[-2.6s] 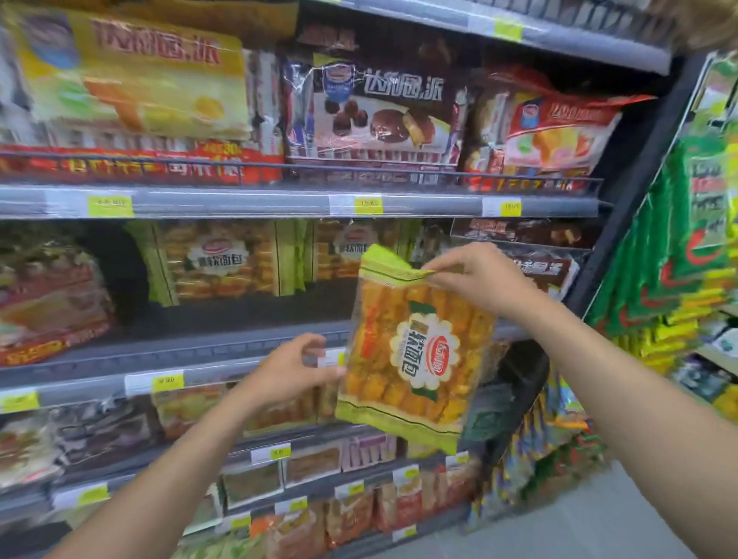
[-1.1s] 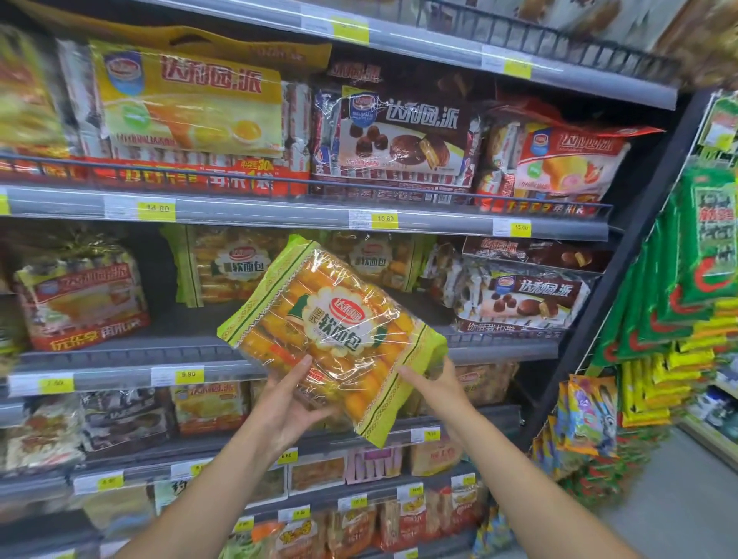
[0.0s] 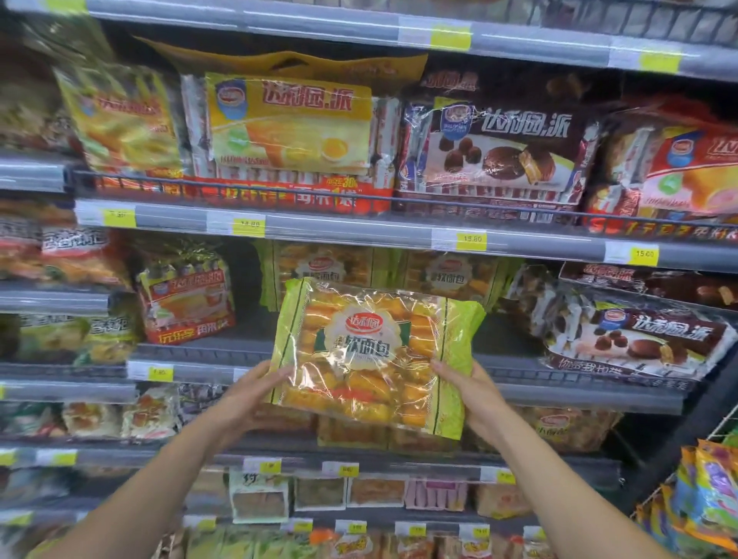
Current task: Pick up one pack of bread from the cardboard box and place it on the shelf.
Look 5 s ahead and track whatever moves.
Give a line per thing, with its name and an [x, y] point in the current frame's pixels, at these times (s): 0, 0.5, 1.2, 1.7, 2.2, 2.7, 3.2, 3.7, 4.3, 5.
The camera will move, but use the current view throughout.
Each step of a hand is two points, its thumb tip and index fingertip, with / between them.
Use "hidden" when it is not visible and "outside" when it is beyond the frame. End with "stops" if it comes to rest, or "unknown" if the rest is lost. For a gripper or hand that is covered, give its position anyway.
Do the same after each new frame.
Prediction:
green-edged soft bread pack: [371, 355] [344, 310] [337, 312] [340, 311] [338, 312] [329, 303] [346, 290] stops
left hand: [295, 369]/[295, 364] [276, 308]/[259, 301] [269, 312]/[260, 291] [284, 325]/[294, 310] [287, 327]/[296, 306] [294, 327]/[299, 308] [365, 370]/[370, 340] [477, 552]/[491, 513] outside outside
right hand: [428, 359]/[437, 347] [382, 288]/[404, 294] [366, 299]/[389, 297] [346, 329]/[346, 325] [342, 329]/[342, 320] [350, 330]/[352, 317] [415, 379]/[424, 347] outside/[557, 551] outside outside

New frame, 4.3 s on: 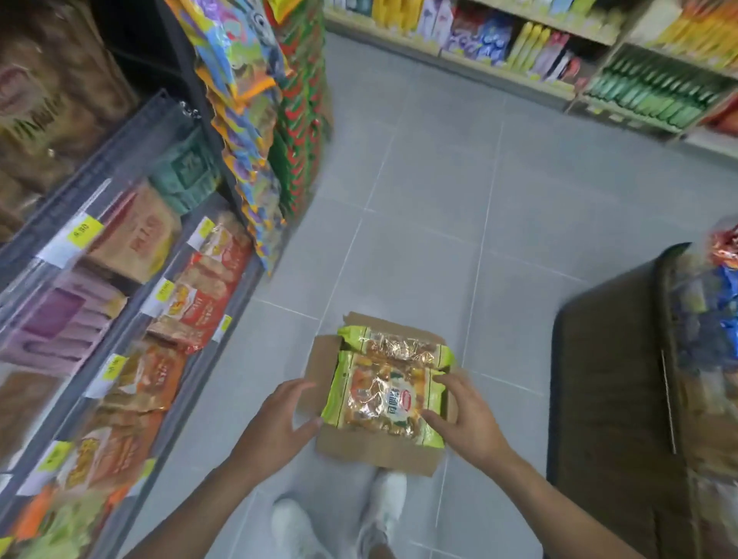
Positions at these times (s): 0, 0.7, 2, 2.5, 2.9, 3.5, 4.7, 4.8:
green-edged soft bread pack with handle: [384, 400] [390, 397] [391, 399] [384, 375] [288, 317] hidden hidden hidden
left hand: [322, 419]/[317, 385] [355, 391]/[338, 378] [352, 381]/[346, 390] [310, 346]/[289, 367] [103, 259]/[60, 326] unknown
right hand: [421, 412]/[428, 380] [430, 410]/[445, 404] [433, 404]/[434, 402] [464, 390]/[457, 380] [455, 328]/[451, 302] outside unknown

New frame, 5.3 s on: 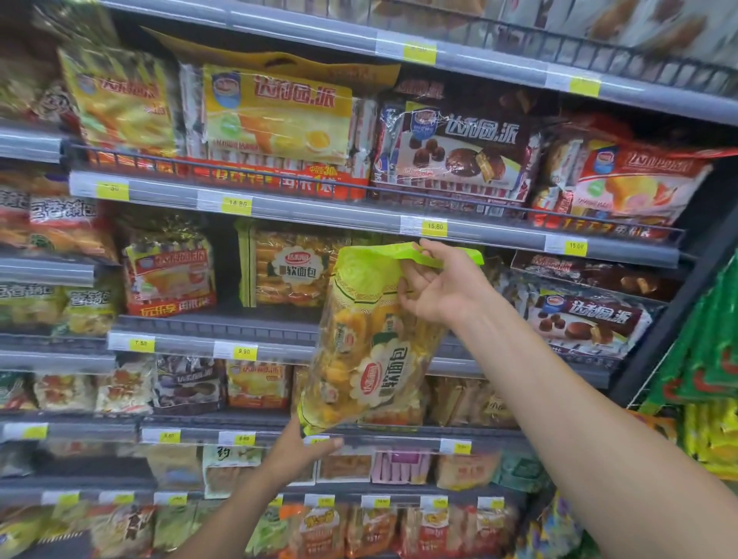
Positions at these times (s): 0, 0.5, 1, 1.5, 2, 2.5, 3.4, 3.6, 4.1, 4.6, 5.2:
green-edged soft bread pack with handle: [371, 340] [370, 336] [338, 338] [316, 342] [322, 300] [324, 313] [326, 314] [325, 314] [319, 306] stops
left hand: [346, 438]/[320, 401] [287, 332]/[287, 334] [239, 286]/[240, 274] [220, 280]/[217, 277] [236, 236]/[242, 236] [248, 268]/[234, 249] [275, 300]/[256, 251] [274, 302]/[256, 252] [267, 308]/[252, 261] [326, 358]/[321, 304] outside/[522, 555]
right hand: [410, 244]/[413, 246] [468, 300]/[460, 304] [440, 318]/[438, 339] [357, 345]/[371, 339] [347, 279]/[357, 282] [348, 298]/[373, 293] [331, 314]/[340, 276] [331, 316]/[340, 278] [334, 314]/[340, 284] [387, 366]/[395, 332] outside

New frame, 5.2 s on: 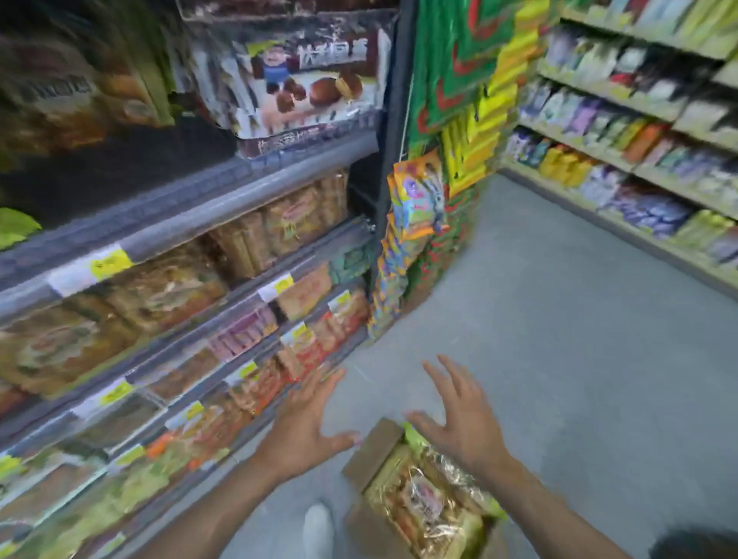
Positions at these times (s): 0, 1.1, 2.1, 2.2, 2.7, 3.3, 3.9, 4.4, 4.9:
yellow-edged soft bread pack: [421, 505] [422, 506] [420, 516] [421, 515] [463, 460] [534, 296] [211, 164] outside outside
left hand: [366, 434]/[344, 364] [409, 480]/[390, 470] [394, 482]/[385, 484] [394, 480]/[384, 483] [419, 427]/[423, 430] [445, 277]/[457, 271] [100, 192]/[110, 175] outside outside
right hand: [408, 411]/[423, 364] [453, 538]/[474, 549] [467, 550]/outside [469, 547]/outside [517, 521]/[507, 530] [607, 367]/[588, 367] [383, 209]/[391, 207] [205, 171]/[219, 164] outside

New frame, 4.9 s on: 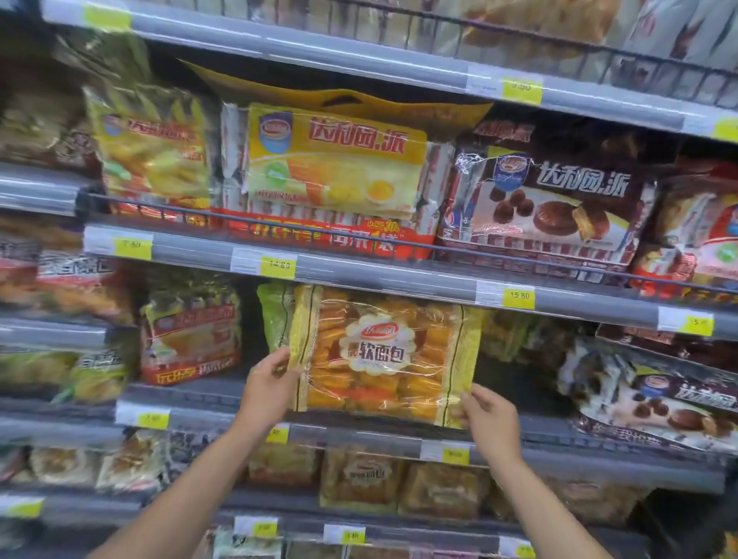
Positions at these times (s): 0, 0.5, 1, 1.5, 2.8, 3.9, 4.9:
yellow-edged soft bread pack: [383, 355] [351, 355] [341, 363] [340, 363] hidden hidden hidden
left hand: [299, 363]/[293, 346] [268, 361]/[274, 343] [262, 372]/[267, 358] [259, 392]/[246, 364] outside outside outside
right hand: [462, 396]/[458, 385] [414, 384]/[413, 385] [409, 388]/[407, 395] [409, 395]/[417, 389] outside outside unknown

